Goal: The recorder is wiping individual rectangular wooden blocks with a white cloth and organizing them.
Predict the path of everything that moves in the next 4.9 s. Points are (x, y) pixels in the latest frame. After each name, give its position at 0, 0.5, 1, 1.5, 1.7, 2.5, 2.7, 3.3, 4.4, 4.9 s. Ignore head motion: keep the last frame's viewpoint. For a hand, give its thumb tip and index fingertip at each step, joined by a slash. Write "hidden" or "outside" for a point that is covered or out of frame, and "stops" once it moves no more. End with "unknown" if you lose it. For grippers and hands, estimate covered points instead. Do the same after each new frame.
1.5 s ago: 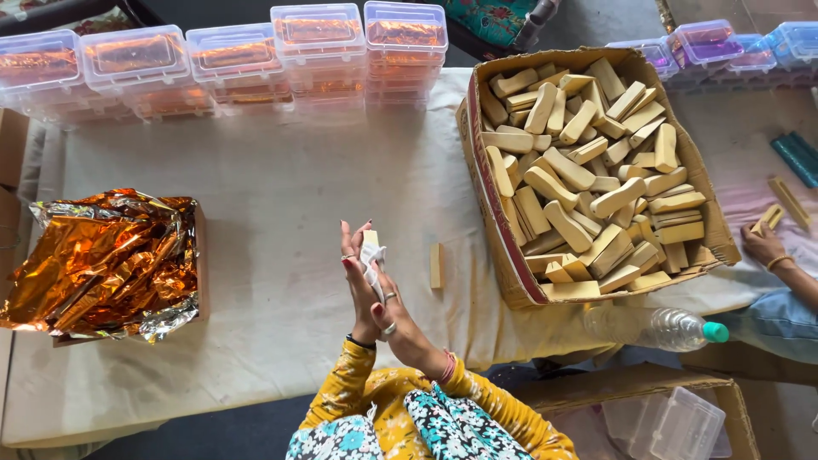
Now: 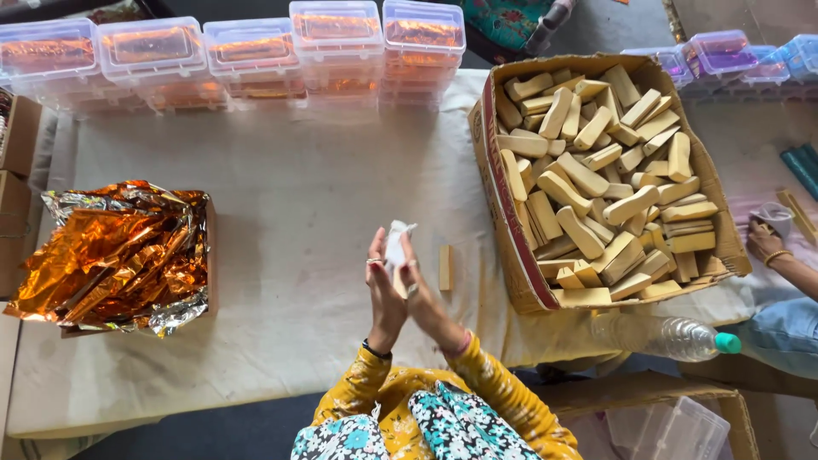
pale wooden block: (399, 279) (381, 251) (382, 248) (395, 248) (416, 255) (407, 250) (390, 244) hidden (376, 243) (392, 247)
white cloth: (397, 247) (387, 259) (396, 273) (401, 272) (419, 255) (412, 252) (393, 285) (404, 250) (387, 295) (399, 277)
left hand: (371, 262)/(377, 229) (364, 251)/(367, 223) (381, 246)/(372, 229) (384, 255)/(384, 227) (404, 259)/(406, 232) (401, 256)/(398, 230) (383, 249)/(383, 227) (405, 263)/(392, 227) (382, 247)/(371, 224) (393, 258)/(388, 224)
right hand: (397, 280)/(394, 246) (398, 289)/(395, 251) (412, 285)/(396, 257) (404, 286)/(410, 249) (431, 261)/(429, 230) (424, 265)/(417, 232) (415, 291)/(406, 254) (410, 267)/(410, 229) (393, 313)/(396, 259) (414, 293)/(414, 249)

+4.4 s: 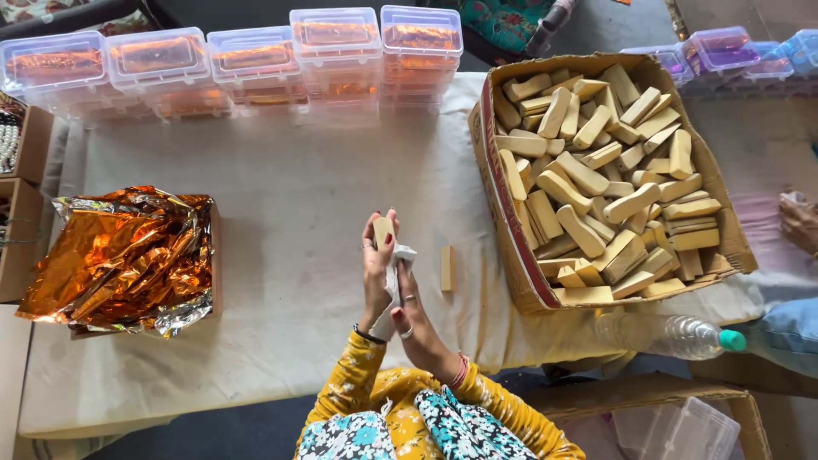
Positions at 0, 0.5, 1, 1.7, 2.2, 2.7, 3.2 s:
pale wooden block: (385, 236) (400, 241) (418, 242) (391, 236) hidden hidden hidden
white cloth: (394, 287) (407, 270) (421, 250) (393, 283) (413, 257) (422, 236) (411, 254)
left hand: (390, 241)/(380, 217) (401, 251)/(396, 217) (405, 251)/(409, 222) (386, 247)/(386, 213) (402, 250)/(401, 217) (404, 252)/(411, 219) (398, 247)/(406, 215)
right hand: (399, 306)/(404, 252) (421, 286)/(422, 243) (415, 266)/(430, 223) (395, 300)/(409, 247) (409, 282)/(425, 234) (419, 271)/(433, 219) (412, 280)/(424, 228)

